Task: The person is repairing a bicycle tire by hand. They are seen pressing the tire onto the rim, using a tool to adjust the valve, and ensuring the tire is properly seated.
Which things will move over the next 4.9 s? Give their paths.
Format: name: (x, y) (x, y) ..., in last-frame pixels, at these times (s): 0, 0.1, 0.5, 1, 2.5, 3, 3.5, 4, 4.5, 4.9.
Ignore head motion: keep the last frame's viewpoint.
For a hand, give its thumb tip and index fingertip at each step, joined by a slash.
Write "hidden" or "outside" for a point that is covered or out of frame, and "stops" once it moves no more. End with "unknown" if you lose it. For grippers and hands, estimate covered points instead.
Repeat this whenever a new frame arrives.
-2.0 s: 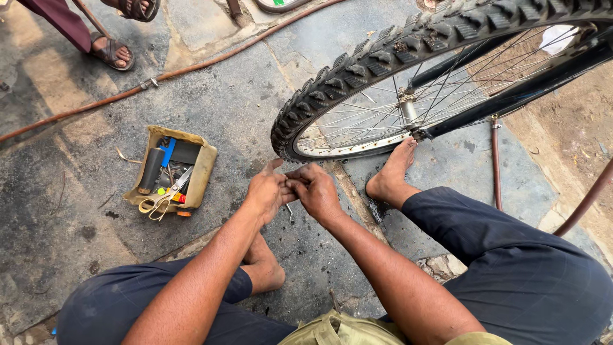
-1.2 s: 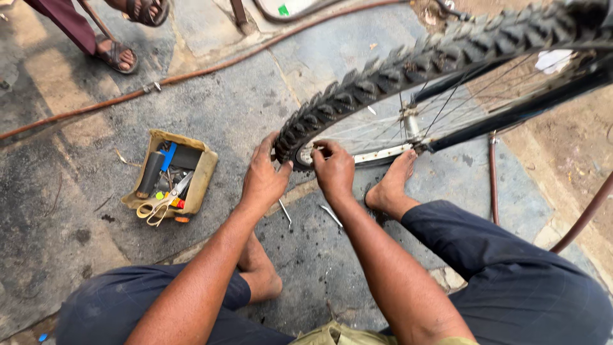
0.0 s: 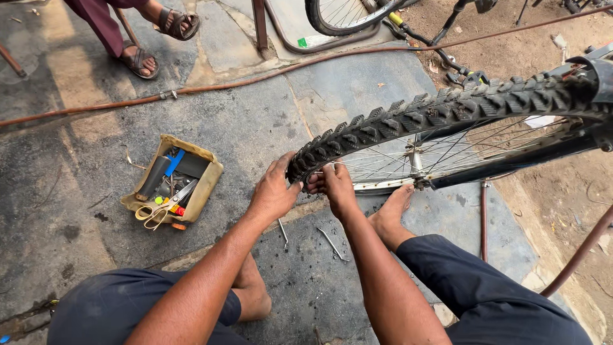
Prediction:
red-brown air hose with brass nozzle: (570, 268) (570, 268) (570, 268) (570, 268) (570, 268) (570, 268) (570, 268) (570, 268) outside outside
metal tire lever: (284, 233) (284, 233) (284, 233) (284, 233) (281, 211) (230, 202) hidden hidden hidden hidden
metal tire lever: (331, 243) (331, 243) (331, 243) (331, 243) (326, 228) (234, 205) hidden hidden hidden hidden
left hand: (300, 188)/(290, 152) (300, 185)/(289, 150) (301, 186)/(292, 151) (300, 187)/(292, 152) (285, 224)/(276, 220) (259, 197)/(256, 200) (205, 187)/(199, 180) (289, 229)/(290, 215) (334, 261)/(336, 246) (437, 292)/(461, 262)
right hand: (327, 166)/(325, 169) (322, 167)/(320, 165) (322, 167)/(322, 169) (327, 165)/(325, 169) (331, 238)/(336, 238) (291, 243)/(290, 233) outside (521, 314)/(544, 323) (523, 305)/(531, 313) outside

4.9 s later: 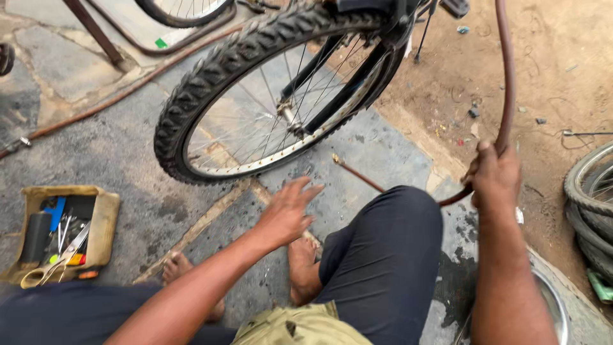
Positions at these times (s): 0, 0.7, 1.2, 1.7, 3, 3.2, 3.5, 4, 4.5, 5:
bicycle front wheel with knobby tire: (280, 101) (280, 101) (280, 101) (280, 101) (288, 119) stops
red-brown air hose with brass nozzle: (484, 177) (456, 278) (411, 286) (425, 288) (448, 260) (449, 245) (448, 236) (444, 235) (445, 230) (446, 225)
left hand: (312, 219)/(319, 186) (294, 221)/(304, 220) (257, 205)/(261, 194) (251, 206)/(251, 171) (226, 131)/(230, 125) (227, 136)/(233, 133) (215, 122)/(236, 141) (217, 123)/(228, 133) (217, 119)/(238, 135) (223, 115)/(246, 138)
right hand: (483, 144)/(484, 149) (482, 251)/(500, 242) (270, 236)/(271, 215) (290, 218)/(295, 196) (272, 182)/(284, 180) (271, 171)/(282, 175) (255, 168)/(269, 179) (242, 164)/(251, 179) stops

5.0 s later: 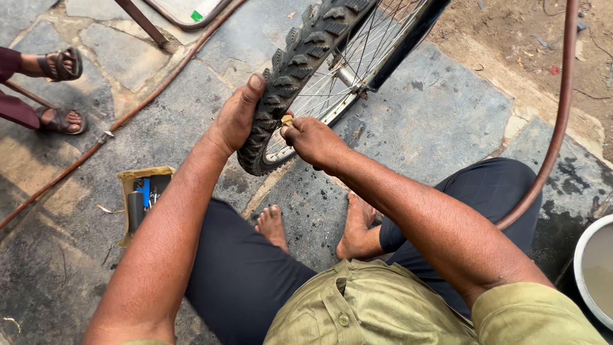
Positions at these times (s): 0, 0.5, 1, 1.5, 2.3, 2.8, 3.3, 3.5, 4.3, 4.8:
red-brown air hose with brass nozzle: (546, 171) (549, 171) (535, 167) (531, 158) (522, 158) (502, 151) (503, 150) (509, 140) (499, 152) (499, 148)
left hand: (252, 81)/(282, 100) (255, 80)/(285, 102) (248, 144)/(254, 124) (249, 138)/(254, 127) (248, 84)/(268, 101) (250, 83)/(270, 97) (248, 85)/(272, 102) stops

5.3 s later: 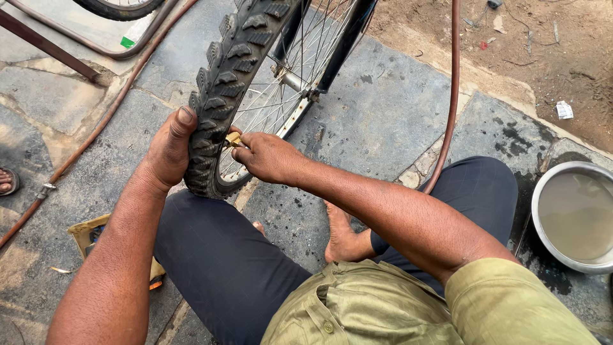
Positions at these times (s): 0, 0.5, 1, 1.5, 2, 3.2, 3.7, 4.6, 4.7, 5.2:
bicycle front wheel with knobby tire: (273, 81) (266, 83) (264, 87) (258, 95) (258, 99) (258, 93) (260, 88) (275, 92) (277, 89) (290, 81)
red-brown air hose with brass nozzle: (448, 134) (444, 129) (436, 126) (431, 129) (430, 129) (427, 122) (437, 125) (487, 120) stops
left hand: (183, 112)/(218, 120) (188, 162)/(181, 139) (184, 172)/(204, 149) (185, 175)/(208, 156) (184, 175)/(208, 154) (185, 178)/(206, 158) (182, 176)/(201, 153) (209, 176)/(208, 147) (216, 174)/(206, 147) (234, 180)/(195, 151)
right hand: (233, 152)/(247, 157) (234, 152)/(250, 157) (233, 152)/(249, 161) (235, 154)/(252, 161) (236, 154)/(252, 160) (235, 154)/(250, 159) (240, 147)/(253, 148) (268, 155)/(258, 150) (254, 150)/(244, 147) (230, 137)/(229, 162)

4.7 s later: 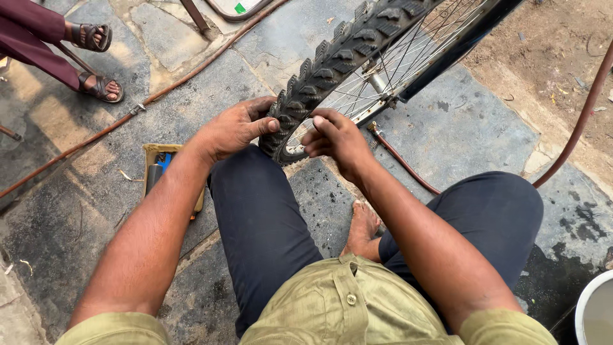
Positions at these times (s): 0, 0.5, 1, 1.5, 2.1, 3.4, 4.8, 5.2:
bicycle front wheel with knobby tire: (364, 72) (382, 67) (377, 72) (389, 63) (388, 59) (386, 42) outside outside
left hand: (281, 127)/(279, 103) (293, 139)/(273, 100) (285, 133)/(264, 94) (278, 126)/(257, 88) (273, 119)/(252, 78) (270, 123)/(247, 72) (264, 91)/(227, 49) (254, 152)/(215, 119)
right hand: (320, 120)/(312, 115) (304, 101)/(294, 123) (305, 97)/(300, 116) (292, 93)/(285, 115) (295, 87)/(285, 100) (440, 116)/(440, 108) (381, 161)/(389, 160) (354, 174)/(359, 171)

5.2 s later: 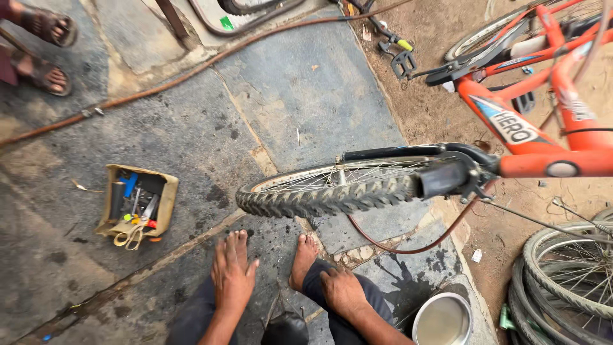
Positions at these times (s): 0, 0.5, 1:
left hand: (258, 266)/(229, 236) outside (308, 335)/(304, 293)
right hand: (325, 287)/(327, 283) (427, 320)/(424, 300) outside

